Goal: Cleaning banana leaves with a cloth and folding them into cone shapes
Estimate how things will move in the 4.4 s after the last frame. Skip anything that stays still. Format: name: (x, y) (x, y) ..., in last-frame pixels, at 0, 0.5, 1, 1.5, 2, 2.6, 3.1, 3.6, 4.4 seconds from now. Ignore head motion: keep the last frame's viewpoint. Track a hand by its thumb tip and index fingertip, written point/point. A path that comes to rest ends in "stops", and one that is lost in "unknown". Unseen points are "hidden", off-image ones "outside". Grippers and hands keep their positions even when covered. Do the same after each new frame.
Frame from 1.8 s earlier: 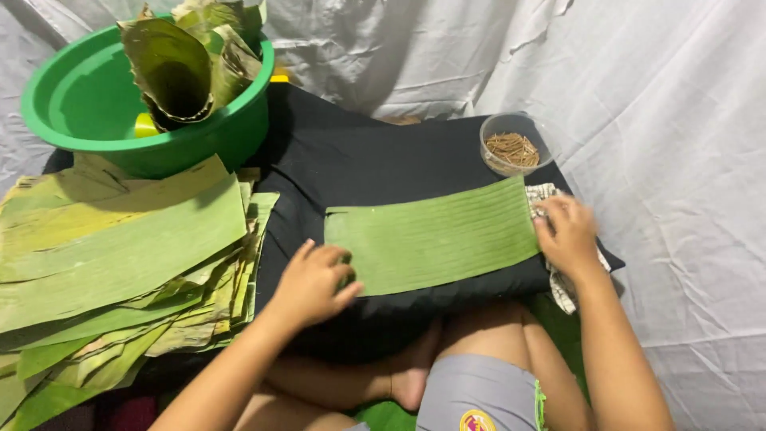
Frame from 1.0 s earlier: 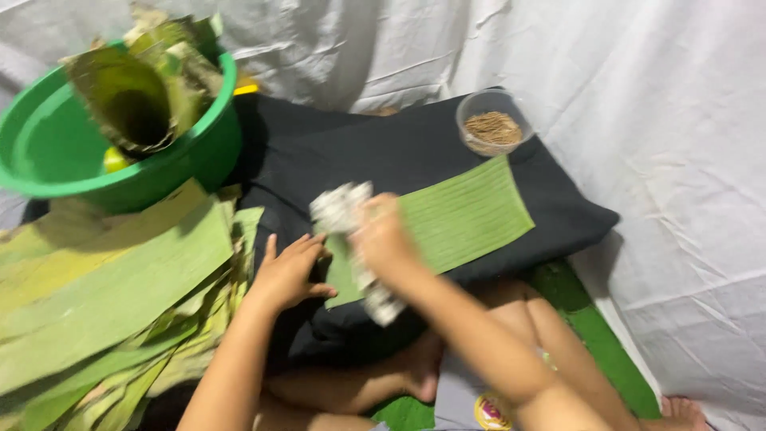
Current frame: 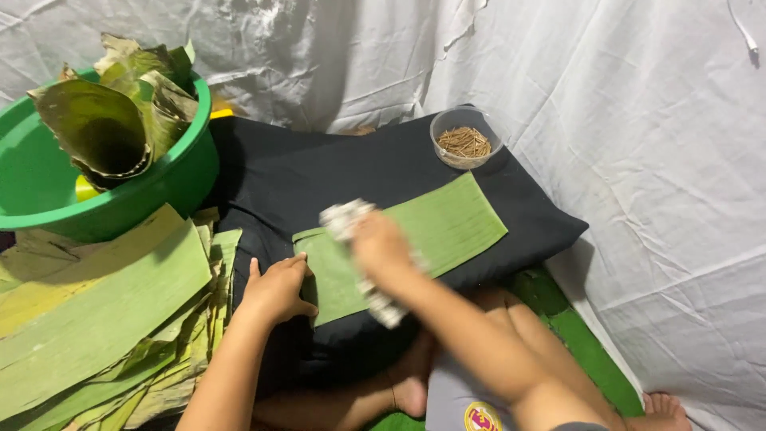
green banana leaf piece: (413, 239) (425, 237) (395, 241) (415, 237) (405, 245) (398, 244) (425, 211) (406, 241) (401, 238)
white checkered cloth: (365, 249) (379, 239) (466, 223) (350, 299) (492, 258) (556, 233) (556, 233) (556, 233) (515, 224)
left hand: (312, 316)/(307, 276) (309, 316)/(305, 277) (316, 300)/(309, 266) (316, 304)/(307, 273) (313, 309)/(306, 274) (336, 314)/(331, 288) (302, 269)/(294, 265) (304, 270)/(300, 256) (322, 309)/(298, 266)
right hand: (364, 229)/(362, 229) (381, 236)/(368, 222) (472, 199)/(469, 191) (346, 290)/(334, 276) (491, 248)/(477, 237) (506, 230)/(490, 223) (521, 164)/(521, 159) (483, 172)/(470, 163) (520, 185)/(526, 167)

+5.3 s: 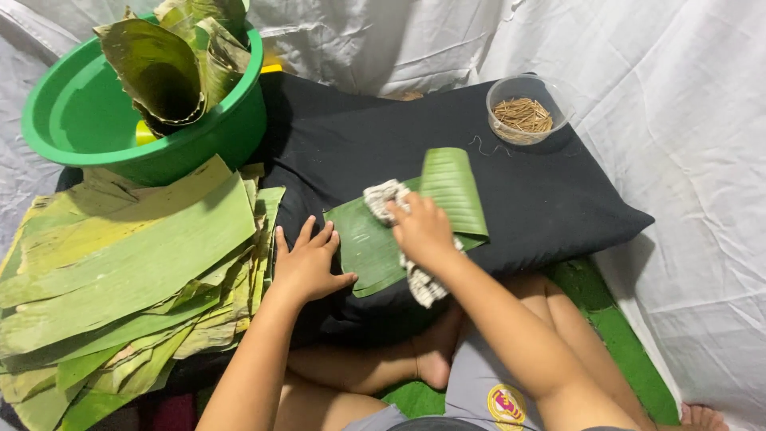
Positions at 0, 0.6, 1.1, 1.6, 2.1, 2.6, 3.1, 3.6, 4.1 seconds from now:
green banana leaf piece: (425, 210) (434, 221) (421, 223) (412, 197) (417, 224) (426, 219) (444, 215) (435, 214) (447, 187)
white checkered cloth: (409, 237) (562, 216) (485, 176) (374, 243) (460, 218) (535, 202) (595, 197) (606, 189) (606, 189)
left hand: (355, 275)/(334, 237) (351, 277)/(331, 239) (354, 276)/(335, 237) (353, 275)/(335, 239) (353, 276)/(335, 237) (349, 278)/(332, 239) (427, 231)/(427, 219) (498, 245)/(480, 199) (463, 230)/(466, 229)
right hand: (400, 225)/(392, 208) (545, 182)/(553, 173) (472, 161)/(472, 126) (369, 243)/(362, 220) (453, 207)/(464, 187) (535, 189)/(539, 175) (579, 182)/(587, 157) (559, 215)/(560, 213) (537, 263)/(540, 250)

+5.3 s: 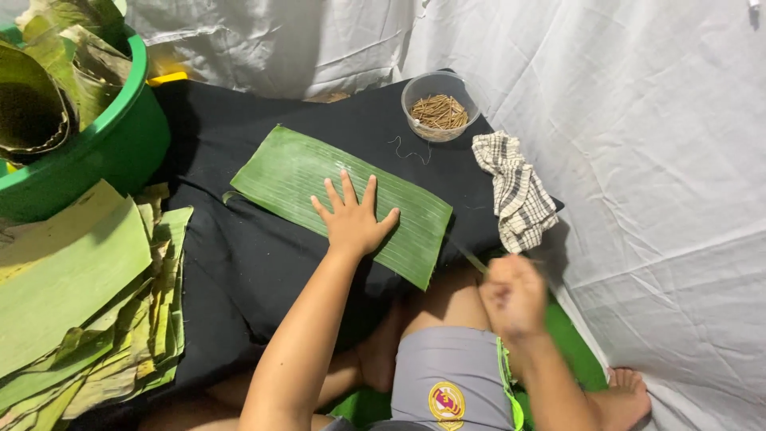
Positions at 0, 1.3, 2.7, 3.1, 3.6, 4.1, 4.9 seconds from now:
green banana leaf piece: (345, 200) (354, 211) (351, 248) (381, 236) (358, 244) (359, 242) (335, 219)
white checkered cloth: (516, 192) (509, 182) (447, 230) (283, 278) (481, 220) stops
left hand: (396, 208)/(369, 180) (246, 188)/(249, 180) (268, 298)/(248, 267) (269, 297)/(250, 263) (270, 299)/(248, 264) (302, 318)/(297, 296) (209, 186)/(203, 177)
right hand: (511, 262)/(518, 281) (525, 183)/(526, 162) (437, 184)/(451, 181) (264, 260)/(259, 236) (476, 194)/(460, 182) (467, 271)/(451, 242) (461, 211)/(459, 207)

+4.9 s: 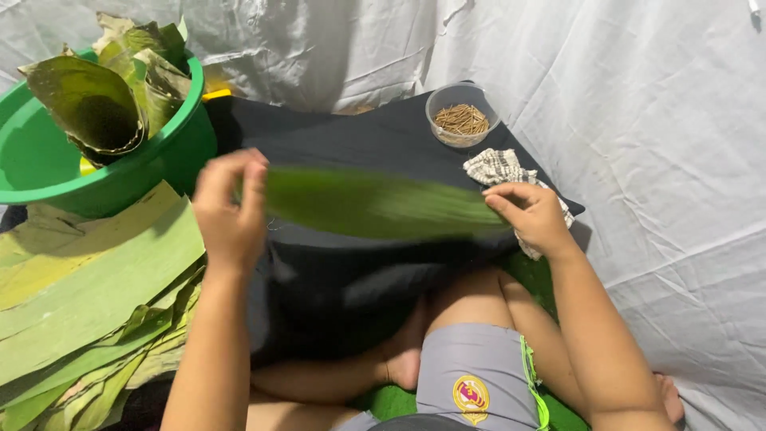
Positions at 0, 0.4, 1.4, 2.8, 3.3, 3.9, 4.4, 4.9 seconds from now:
green banana leaf piece: (371, 204) (372, 215) (374, 210) (376, 230) (393, 232) (381, 255) (382, 256) (378, 245)
left hand: (263, 171)/(258, 164) (344, 228)/(296, 220) (366, 246)/(339, 223) (279, 221)/(228, 215) (219, 269)/(263, 259) (294, 271)/(293, 255) (297, 291)/(303, 281) (295, 256)/(287, 250)
right hand: (487, 202)/(484, 198) (452, 231)/(453, 224) (440, 230)/(431, 233) (477, 218)/(481, 208) (488, 120)/(491, 114) (436, 160)/(439, 154) (441, 159)/(440, 158) (438, 144)/(441, 143)

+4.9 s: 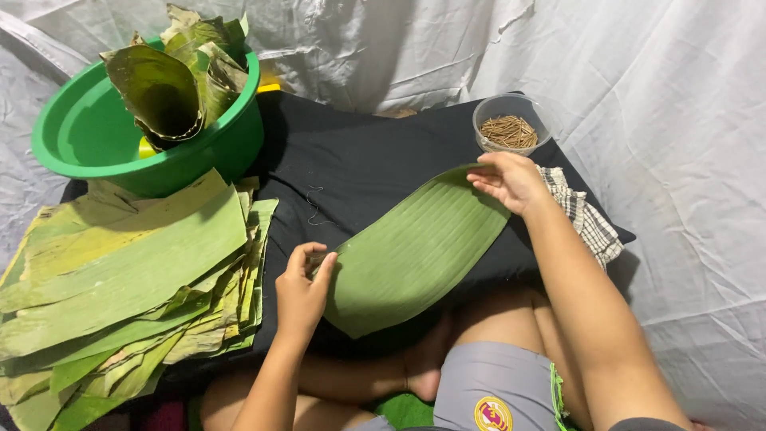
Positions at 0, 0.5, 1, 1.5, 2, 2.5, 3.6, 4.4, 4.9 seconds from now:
green banana leaf piece: (413, 254) (408, 267) (407, 266) (405, 272) (403, 275) (402, 271) (414, 259) (411, 255) (408, 270)
left hand: (333, 257)/(326, 251) (411, 286)/(408, 263) (402, 236)/(381, 201) (407, 232)/(412, 230) (398, 245)/(409, 224) (397, 238)/(407, 220) (397, 245)/(405, 244) (406, 259)/(399, 212) (380, 236)/(388, 234)
right hand: (482, 158)/(485, 157) (463, 186)/(466, 186) (468, 243)/(466, 235) (476, 246)/(469, 242) (475, 245)/(469, 234) (464, 230)/(463, 215) (465, 228)/(465, 232) (469, 195)/(465, 190) (464, 208)/(460, 203)

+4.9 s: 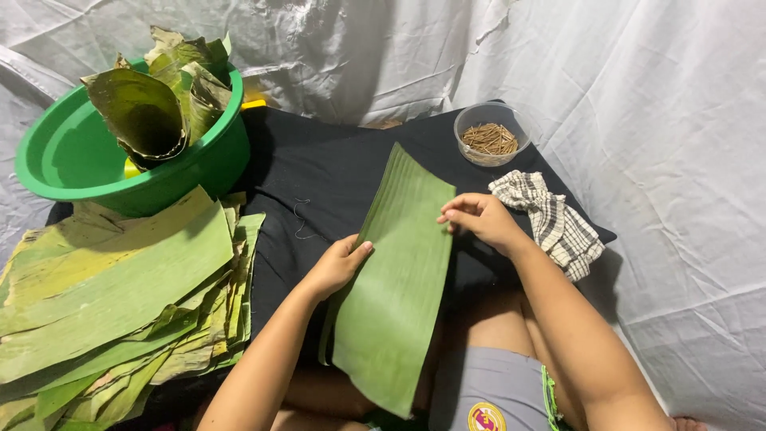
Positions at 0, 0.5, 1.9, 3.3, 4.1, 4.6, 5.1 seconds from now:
green banana leaf piece: (395, 278) (393, 285) (391, 271) (392, 279) (394, 244) (400, 243) (401, 246)
left hand: (366, 245)/(374, 243) (365, 254)/(384, 225) (369, 252)/(379, 220) (362, 287)/(362, 253) (370, 270)/(373, 242) (392, 271)/(379, 233) (399, 276)/(388, 252)
right hand: (447, 215)/(443, 209) (451, 173)/(448, 186) (428, 257)/(430, 254) (425, 280)/(422, 246) (430, 248)/(421, 247) (426, 254)/(422, 246) (403, 255)/(407, 245)

